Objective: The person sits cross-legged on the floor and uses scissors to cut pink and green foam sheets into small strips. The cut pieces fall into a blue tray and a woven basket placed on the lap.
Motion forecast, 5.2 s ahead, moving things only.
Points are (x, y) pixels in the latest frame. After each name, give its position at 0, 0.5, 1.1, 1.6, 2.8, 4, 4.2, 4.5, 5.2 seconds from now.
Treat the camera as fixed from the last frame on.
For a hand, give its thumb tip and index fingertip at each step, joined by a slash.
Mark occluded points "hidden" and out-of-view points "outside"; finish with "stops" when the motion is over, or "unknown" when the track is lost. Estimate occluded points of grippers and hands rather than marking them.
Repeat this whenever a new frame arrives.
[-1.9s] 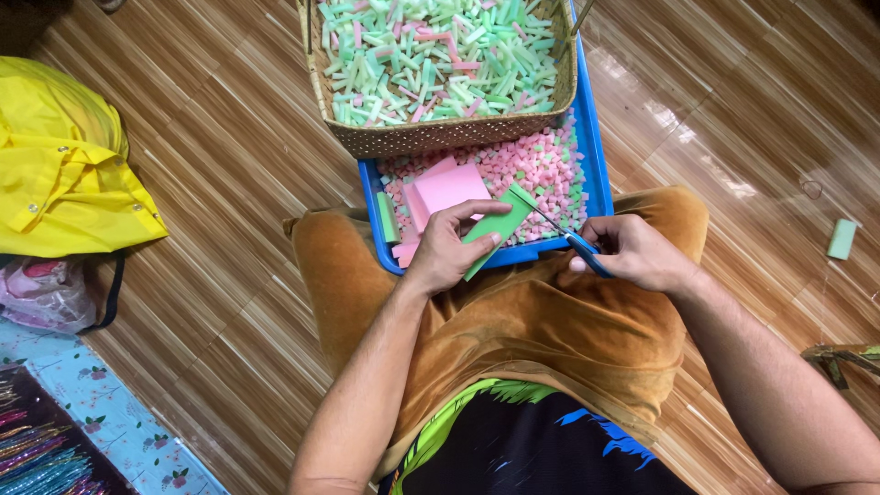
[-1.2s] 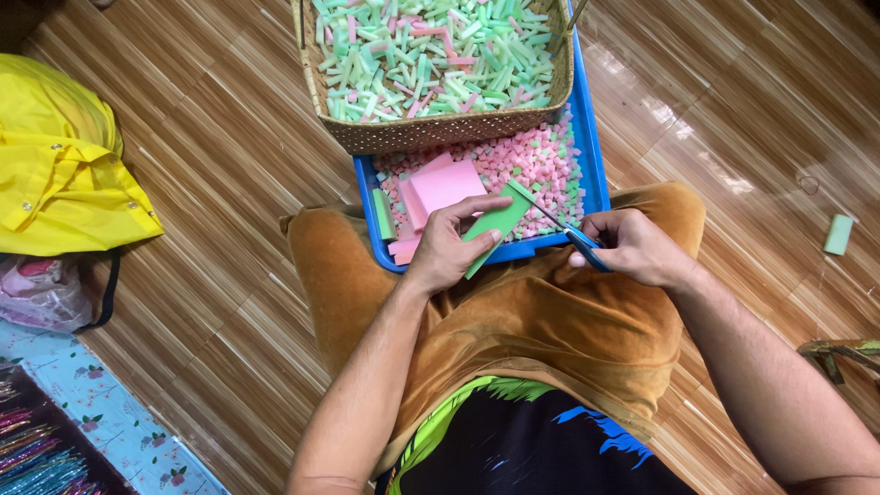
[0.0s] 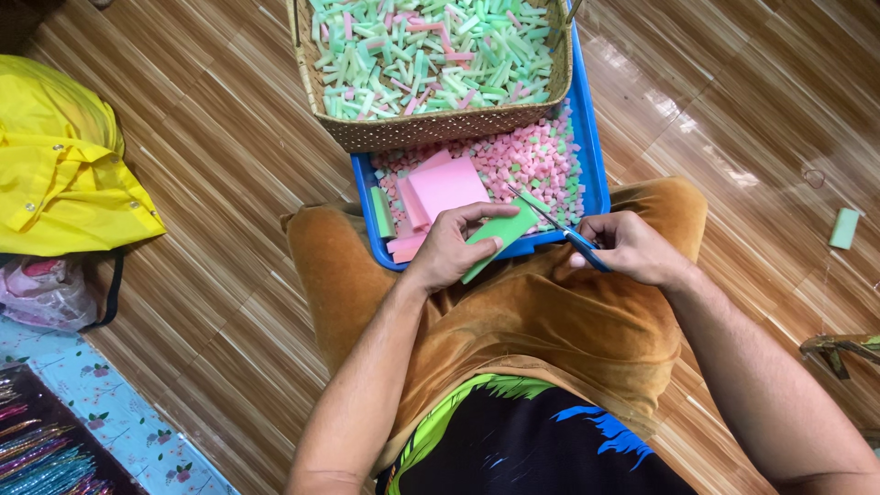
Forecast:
left hand: (499, 246)/(516, 211) (501, 245)/(514, 212) (500, 234)/(506, 208) (508, 237)/(515, 210) (513, 237)/(517, 217) stops

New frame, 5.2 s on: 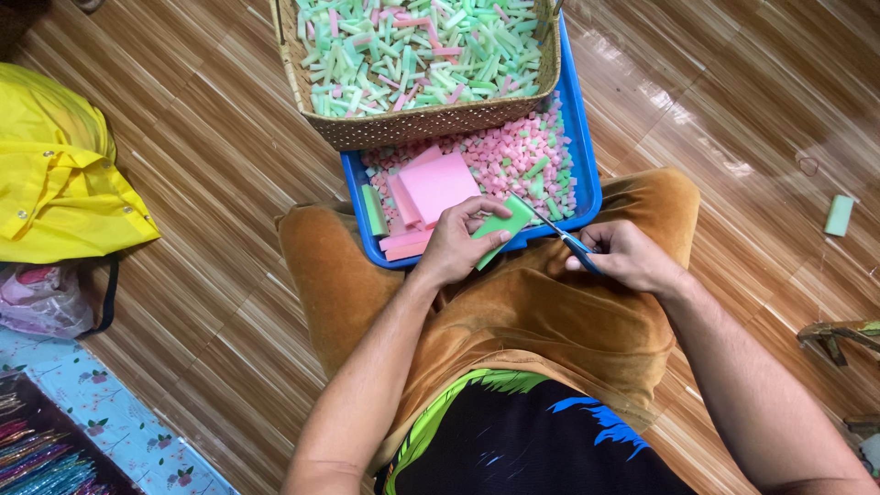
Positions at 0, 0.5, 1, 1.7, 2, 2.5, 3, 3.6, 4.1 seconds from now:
green foam sheet: (500, 226) (498, 219) (501, 217) (499, 219) (501, 218) (506, 224) (504, 218) (503, 209) (505, 208)
right hand: (569, 262)/(587, 267) (569, 265)/(581, 263) (568, 262)/(580, 257) (568, 261)/(586, 268) (571, 261)/(579, 265) stops

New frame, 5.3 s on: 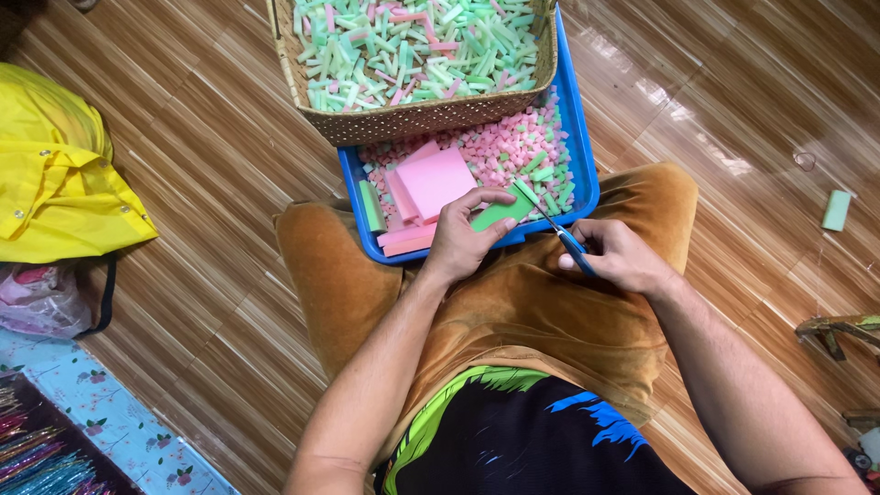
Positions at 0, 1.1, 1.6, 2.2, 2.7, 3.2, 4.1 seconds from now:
left hand: (515, 222)/(513, 201) (514, 225)/(511, 206) (514, 222)/(512, 201) (502, 215)/(496, 198) (514, 220)/(508, 204) stops

